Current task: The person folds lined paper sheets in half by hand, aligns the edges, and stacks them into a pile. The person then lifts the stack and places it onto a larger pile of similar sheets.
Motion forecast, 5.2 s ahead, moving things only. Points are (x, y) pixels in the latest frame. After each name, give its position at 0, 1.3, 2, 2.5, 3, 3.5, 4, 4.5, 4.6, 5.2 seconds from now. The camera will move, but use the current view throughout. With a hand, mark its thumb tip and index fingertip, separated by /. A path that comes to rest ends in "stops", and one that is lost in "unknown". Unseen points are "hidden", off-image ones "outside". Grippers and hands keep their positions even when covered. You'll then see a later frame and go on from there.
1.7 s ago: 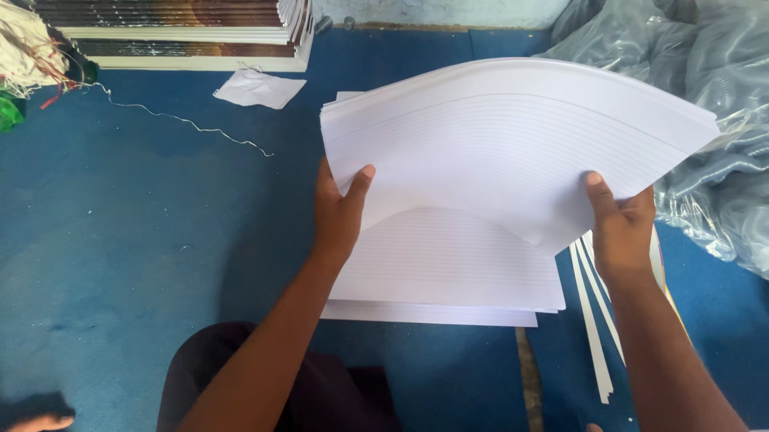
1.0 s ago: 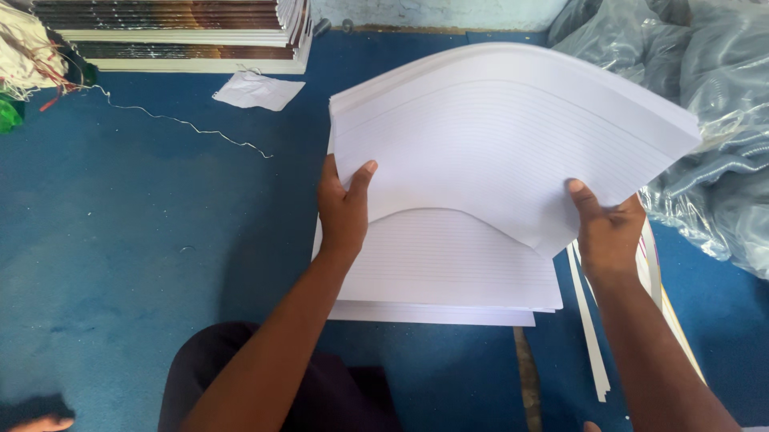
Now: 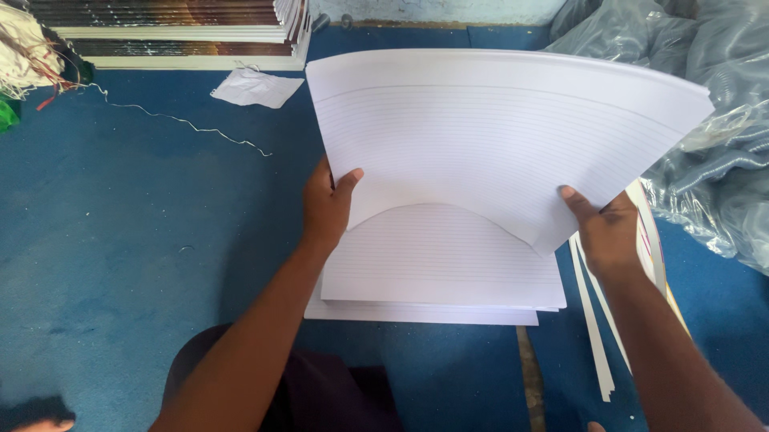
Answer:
sheaf of white lined paper: (483, 137) (459, 245) (456, 239) (455, 237) (461, 244) (464, 242) (479, 251) (482, 255) (486, 256) (488, 251)
left hand: (361, 169)/(350, 152) (420, 304)/(406, 297) (416, 298)/(409, 292) (419, 301)/(408, 296) (355, 258)/(357, 263) (347, 230)/(351, 239) (392, 256)/(387, 252) (423, 212)/(395, 211) (425, 222)/(394, 214) (423, 206)/(406, 209)
right hand: (564, 189)/(572, 177) (509, 170)/(516, 147) (525, 212)/(548, 202) (528, 243)/(527, 256) (521, 255)/(534, 255) (527, 252)/(542, 249) (539, 251)/(552, 244) (546, 244)/(562, 252) (542, 239)/(571, 248) (543, 225)/(558, 237)

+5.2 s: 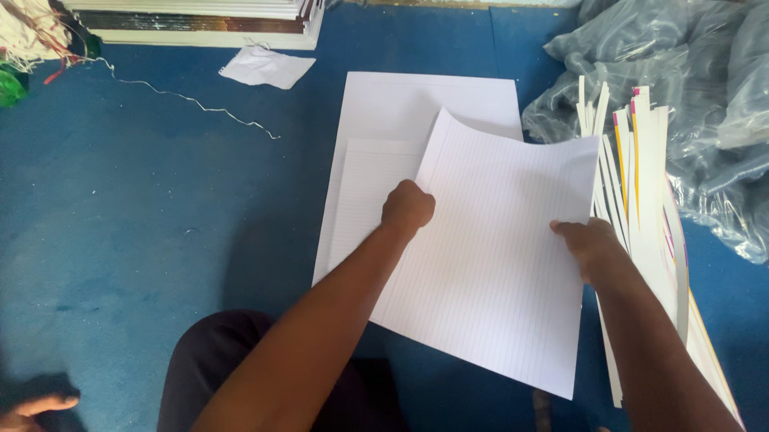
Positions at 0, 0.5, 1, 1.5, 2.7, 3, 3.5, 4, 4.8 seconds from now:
sheaf of white lined paper: (495, 246) (537, 160) (559, 86) (538, 88) (534, 92) (519, 117) (480, 238) (472, 240) (471, 241)
left hand: (431, 198)/(412, 199) (452, 134)/(436, 123) (427, 138)/(417, 117) (420, 141)/(406, 129) (418, 154)/(409, 149) (437, 184)/(430, 186) (456, 285)/(449, 274) (459, 293)/(452, 285) (456, 289)/(450, 288)
right hand: (554, 222)/(568, 234) (601, 153)/(613, 143) (608, 158)/(660, 125) (586, 171)/(606, 151) (581, 166)/(604, 144) (591, 133)/(595, 120) (516, 189)/(524, 168) (506, 201)/(514, 165) (581, 269)/(591, 293)

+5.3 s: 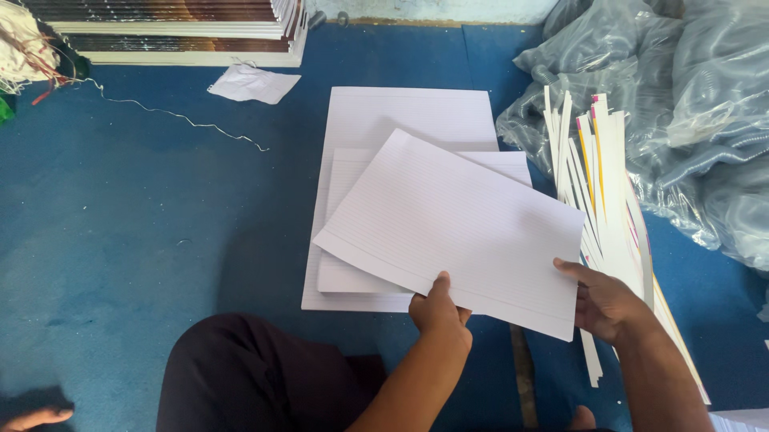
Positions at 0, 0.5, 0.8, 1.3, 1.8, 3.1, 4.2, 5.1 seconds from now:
sheaf of white lined paper: (454, 233) (458, 231) (467, 235) (468, 240) (471, 236) (487, 118) (493, 124) (487, 141)
left hand: (443, 276)/(440, 282) (353, 225)/(357, 238) (354, 237)/(349, 237) (372, 197)/(363, 207) (387, 185)/(373, 191) (367, 140)/(356, 124) (360, 151)/(351, 139) (360, 169)/(352, 160)
right hand: (558, 264)/(564, 280) (550, 270)/(557, 283) (554, 264)/(562, 270) (560, 252)/(573, 266) (561, 236)/(574, 256) (573, 166)/(583, 151) (581, 176)/(597, 155) (561, 203)/(572, 185)

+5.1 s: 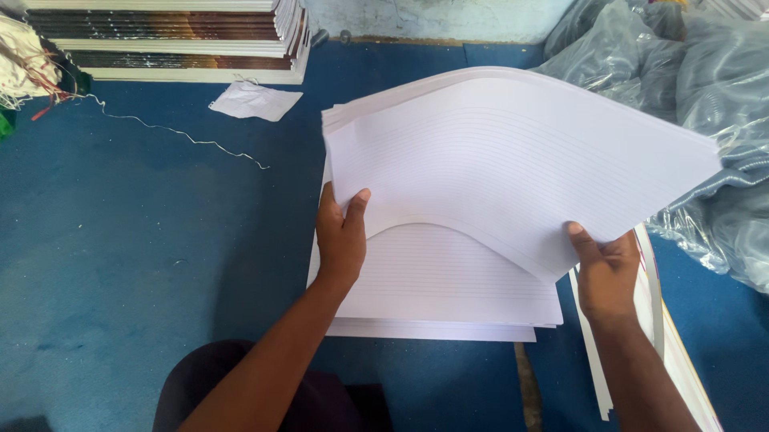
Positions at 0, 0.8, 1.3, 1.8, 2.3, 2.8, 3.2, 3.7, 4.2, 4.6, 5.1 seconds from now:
sheaf of white lined paper: (495, 163) (491, 162) (464, 230) (451, 250) (455, 249) (493, 247) (661, 286) outside outside outside outside
left hand: (365, 191)/(356, 181) (365, 182)/(354, 168) (371, 198)/(361, 197) (367, 220)/(349, 218) (356, 220)/(346, 222) (389, 197)/(378, 195) (539, 183)/(522, 178) outside outside outside outside
right hand: (572, 228)/(583, 209) (572, 228)/(586, 212) (553, 235)/(562, 233) (541, 253)/(548, 263) (561, 264)/(562, 268) (620, 257)/(613, 259) outside outside outside outside outside

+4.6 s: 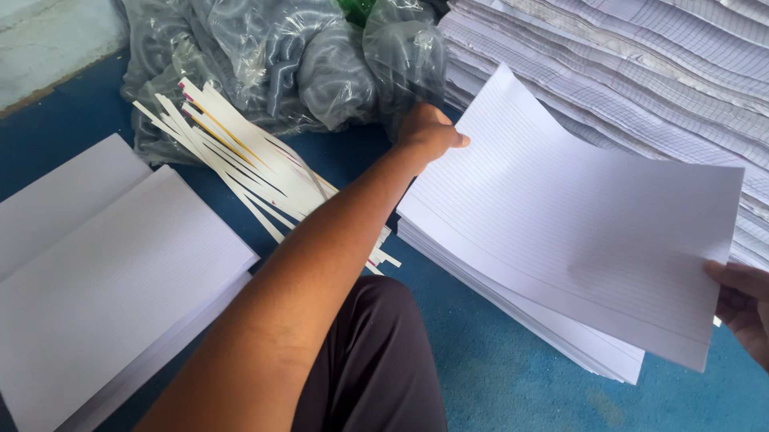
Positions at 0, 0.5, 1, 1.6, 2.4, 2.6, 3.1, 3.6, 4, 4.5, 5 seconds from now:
sheaf of white lined paper: (582, 218) (578, 229) (577, 234) (566, 238) (570, 237) (570, 238) (570, 238) (567, 238) (571, 238) (566, 236) (562, 230)
left hand: (465, 140)/(449, 130) (470, 148)/(453, 135) (472, 152)/(456, 141) (464, 160)/(447, 149) (465, 162)/(446, 152) (464, 162)/(446, 164) (465, 163)/(447, 155) (464, 161)/(445, 149) (465, 163)/(450, 164) (464, 163)/(445, 167) (472, 169)/(454, 173)
right hand: (710, 266)/(702, 273) (710, 281)/(696, 291) (710, 293)/(696, 304) (690, 303)/(680, 309) (695, 300)/(684, 306) (698, 301)/(687, 307) (695, 303)/(683, 309) (693, 302)/(681, 310) (689, 304)/(687, 313) (682, 288)/(682, 309) (682, 264)/(676, 304)

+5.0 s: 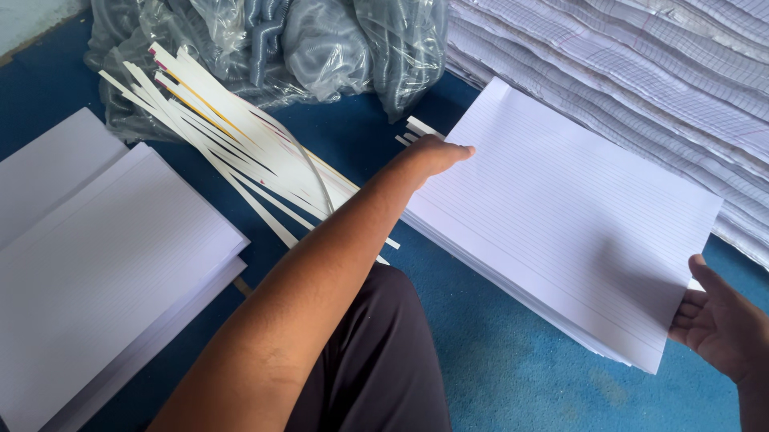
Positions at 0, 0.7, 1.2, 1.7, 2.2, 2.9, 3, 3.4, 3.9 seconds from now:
left hand: (472, 153)/(450, 157) (481, 155)/(472, 145) (464, 288)/(464, 267) (460, 264)/(460, 259) (459, 263)/(460, 259) (456, 260)/(454, 253) (452, 256)/(448, 252) (410, 221)/(409, 218) (355, 223)/(343, 223)
right hand: (690, 259)/(676, 298) (683, 276)/(696, 277) (522, 319)/(539, 326) (540, 300)/(540, 313) (539, 300)/(542, 319) (521, 302)/(519, 304) (513, 299)/(512, 304) (466, 258)/(473, 276) (371, 223)/(380, 225)

